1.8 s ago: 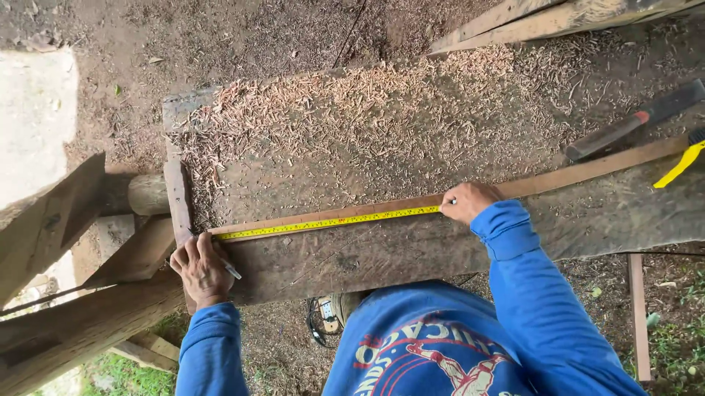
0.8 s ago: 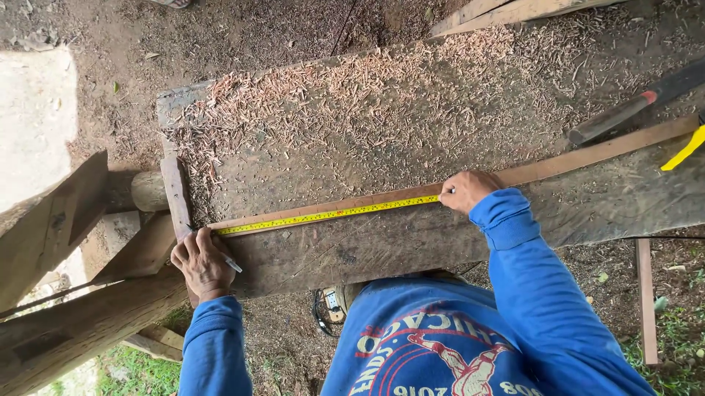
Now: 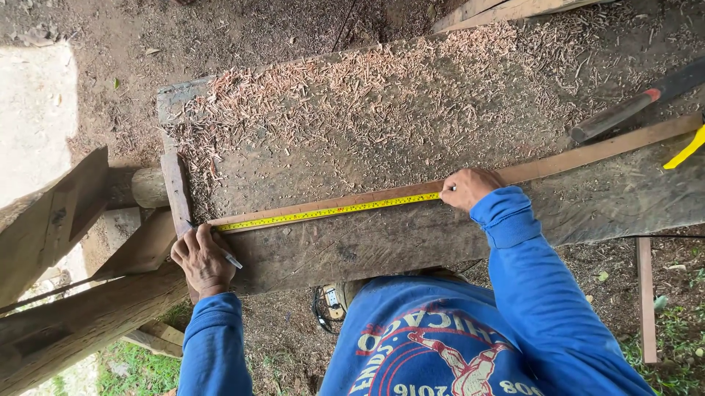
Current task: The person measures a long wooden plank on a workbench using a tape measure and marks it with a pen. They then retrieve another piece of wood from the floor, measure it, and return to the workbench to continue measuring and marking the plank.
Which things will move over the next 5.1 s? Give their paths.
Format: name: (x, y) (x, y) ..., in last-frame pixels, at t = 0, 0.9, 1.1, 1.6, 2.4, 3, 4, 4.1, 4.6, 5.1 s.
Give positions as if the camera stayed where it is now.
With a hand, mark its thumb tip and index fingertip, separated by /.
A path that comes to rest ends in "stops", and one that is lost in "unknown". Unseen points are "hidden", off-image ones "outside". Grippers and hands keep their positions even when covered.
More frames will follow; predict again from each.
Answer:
yellow tape measure: (336, 210) (334, 209) (336, 210) (336, 208) (337, 207) (336, 206) (340, 206) (341, 204) (341, 202) (332, 193)
white pen: (231, 259) (230, 257) (233, 256) (232, 255) (235, 254) (234, 252) (237, 250) (238, 248) (240, 246) (238, 239)
left hand: (219, 235)/(208, 225) (215, 232)/(208, 224) (217, 231)/(211, 225) (217, 230)/(210, 223) (218, 229)/(212, 222) (218, 228)/(212, 220) (221, 224)/(214, 217) (222, 224)/(215, 216) (225, 221)/(217, 212) (223, 216)/(214, 205)
right hand: (445, 197)/(447, 197) (442, 197)/(445, 195) (443, 197)/(448, 195) (443, 196)/(446, 196) (445, 194)/(449, 193) (442, 194)/(449, 194) (445, 195)/(451, 194) (445, 193)/(452, 191) (446, 191)/(453, 191) (436, 178)/(450, 176)

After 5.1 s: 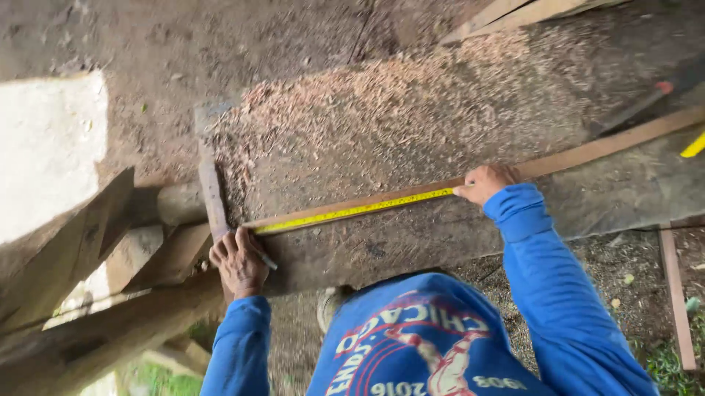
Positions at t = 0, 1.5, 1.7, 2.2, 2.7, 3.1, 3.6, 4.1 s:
yellow tape measure: (358, 209) (353, 204) (345, 200) (334, 206) (332, 207) (330, 207) (332, 207) (325, 208)
white pen: (268, 261) (268, 269) (302, 227) (358, 197) (355, 196) (355, 197) (357, 198) (350, 208)
left hand: (254, 238)/(245, 227) (266, 235)/(251, 224) (326, 206)/(325, 202) (382, 194)/(380, 192) (379, 192)/(377, 192) (377, 192)/(376, 191) (378, 194)/(376, 192) (364, 189)/(365, 182)
right hand: (457, 187)/(470, 185) (440, 175)/(453, 170) (436, 176)/(449, 170) (442, 177)/(454, 172) (434, 178)/(450, 178) stops

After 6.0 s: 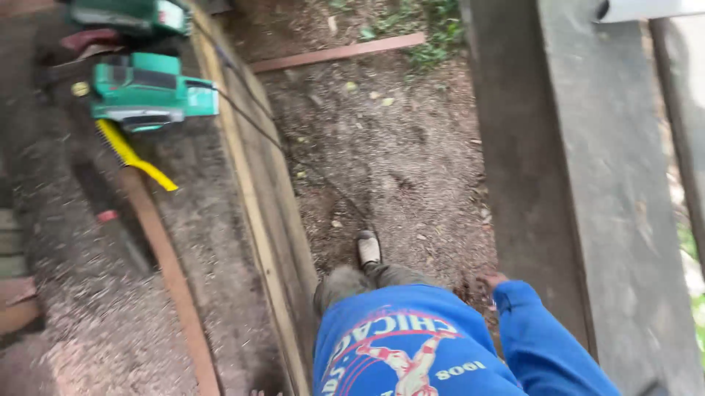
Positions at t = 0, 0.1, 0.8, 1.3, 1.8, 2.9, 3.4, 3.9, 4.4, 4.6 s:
white pen: hidden hidden (325, 317) (355, 283) (374, 263) hidden hidden (369, 93) (383, 64) (371, 209)
long straight reddish wooden plank: (336, 53) (336, 53) (336, 53) (336, 53) (336, 53) (363, 135) (314, 178) (353, 118) (342, 105) (317, 241)
right hand: (469, 278)/(467, 280) (474, 290)/(472, 292) (483, 384)/(477, 382) (480, 253)/(481, 255) (451, 188)/(455, 187) (447, 151)/(448, 151) unknown

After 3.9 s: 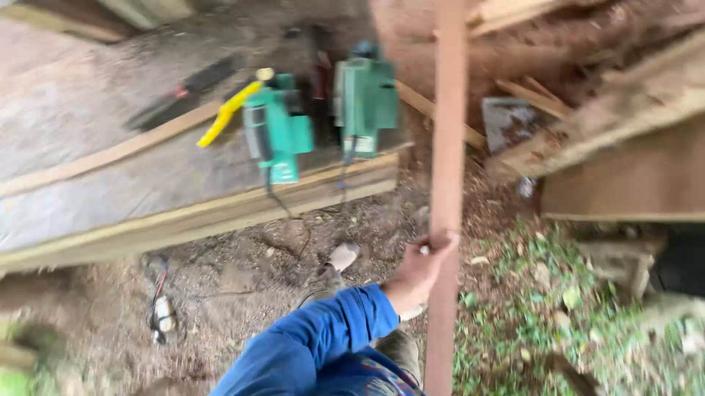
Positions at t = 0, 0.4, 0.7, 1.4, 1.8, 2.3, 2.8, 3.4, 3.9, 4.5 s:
yellow tape measure: hidden hidden hidden hidden hidden hidden hidden hidden (109, 345) outside
white pen: (424, 250) (401, 297) (283, 345) outside (158, 358) outside outside outside outside outside
long straight reddish wooden plank: (447, 198) (425, 210) (305, 253) (288, 302) (239, 238) (207, 241) (198, 228) (128, 334) stops
left hand: (454, 236)/(451, 240) (417, 268)/(426, 274) (268, 314)/(286, 307) outside/(162, 383) (142, 341)/(169, 330) outside outside outside outside outside
right hand: (497, 380)/(506, 384) (439, 264)/(422, 286) (312, 292)/(307, 296) (356, 257)/(330, 221) (302, 165)/(283, 135) (255, 135)/(242, 124) (225, 209)/(220, 204) (149, 311)/(139, 303) (107, 358)/(111, 347) outside

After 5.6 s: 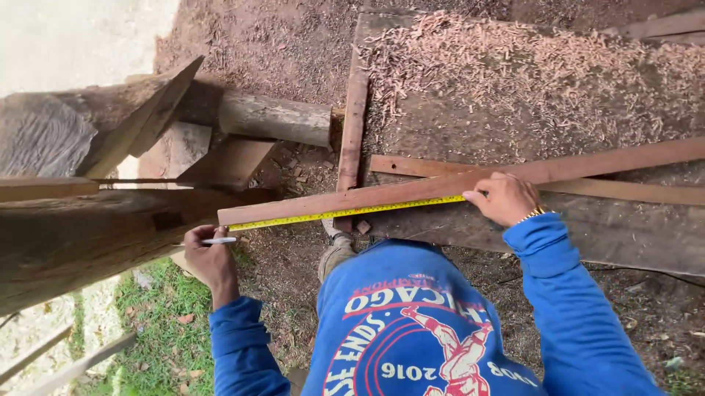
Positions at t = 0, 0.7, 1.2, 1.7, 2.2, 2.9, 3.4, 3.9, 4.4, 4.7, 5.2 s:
yellow tape measure: (348, 212) (372, 206) (388, 209) (338, 219) (342, 217) (348, 223) (343, 226) (376, 220) (406, 220) stops
white pen: (219, 240) (330, 214) (361, 215) (360, 222) (362, 221) (229, 258) (215, 273) (256, 266) (253, 255) (259, 254) (259, 256)
left hand: (223, 226)/(217, 230) (361, 204)/(361, 200) (379, 212)/(378, 208) (378, 216)/(378, 211) (380, 216)/(378, 211) (221, 230)/(212, 227) (213, 247)/(213, 248) (262, 236)/(266, 238) (283, 242)/(281, 240) (286, 246)/(283, 242) (284, 250)/(280, 245)
right hand: (467, 195)/(480, 196) (465, 197)/(481, 196) (466, 199)/(483, 200) (465, 197)/(482, 196) (469, 200)/(485, 199) (466, 202)/(482, 200) (461, 204)/(478, 202) (477, 199)/(497, 201) (492, 202)/(518, 204) (495, 201)/(520, 204) (489, 205)/(515, 206)

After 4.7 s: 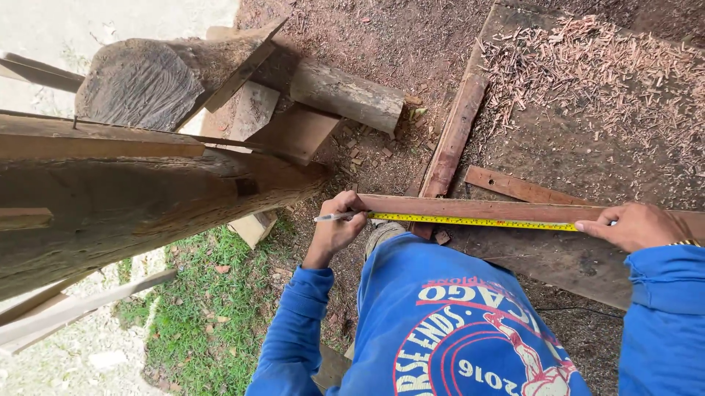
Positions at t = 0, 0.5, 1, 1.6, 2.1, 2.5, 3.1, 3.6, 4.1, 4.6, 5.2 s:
yellow tape measure: (474, 222) (471, 223) (470, 223) (465, 219) (464, 218) (461, 218) (462, 219) (460, 221) (464, 224) (475, 225) (477, 225)
white pen: (334, 217) (335, 219) (331, 221) (333, 238) (331, 234) (331, 234) (334, 240) (330, 240) (315, 242) (355, 225) (359, 222)
left hand: (363, 216)/(360, 211) (362, 220)/(359, 214) (361, 213)/(359, 208) (353, 212)/(346, 208) (352, 210)/(346, 207) (350, 210)/(344, 209) (353, 214)/(347, 213) (351, 217)/(345, 215) (339, 212)/(340, 205) (379, 224)/(379, 217) (383, 220)/(382, 216)
right hand: (581, 227)/(606, 236) (577, 229)/(603, 237) (576, 228)/(601, 235) (577, 224)/(600, 225) (576, 222)/(601, 225) (574, 225)/(598, 227) (577, 221)/(603, 222) (573, 222)/(597, 223) (573, 227)/(598, 225) (574, 230)/(598, 232) (575, 232)/(599, 235)

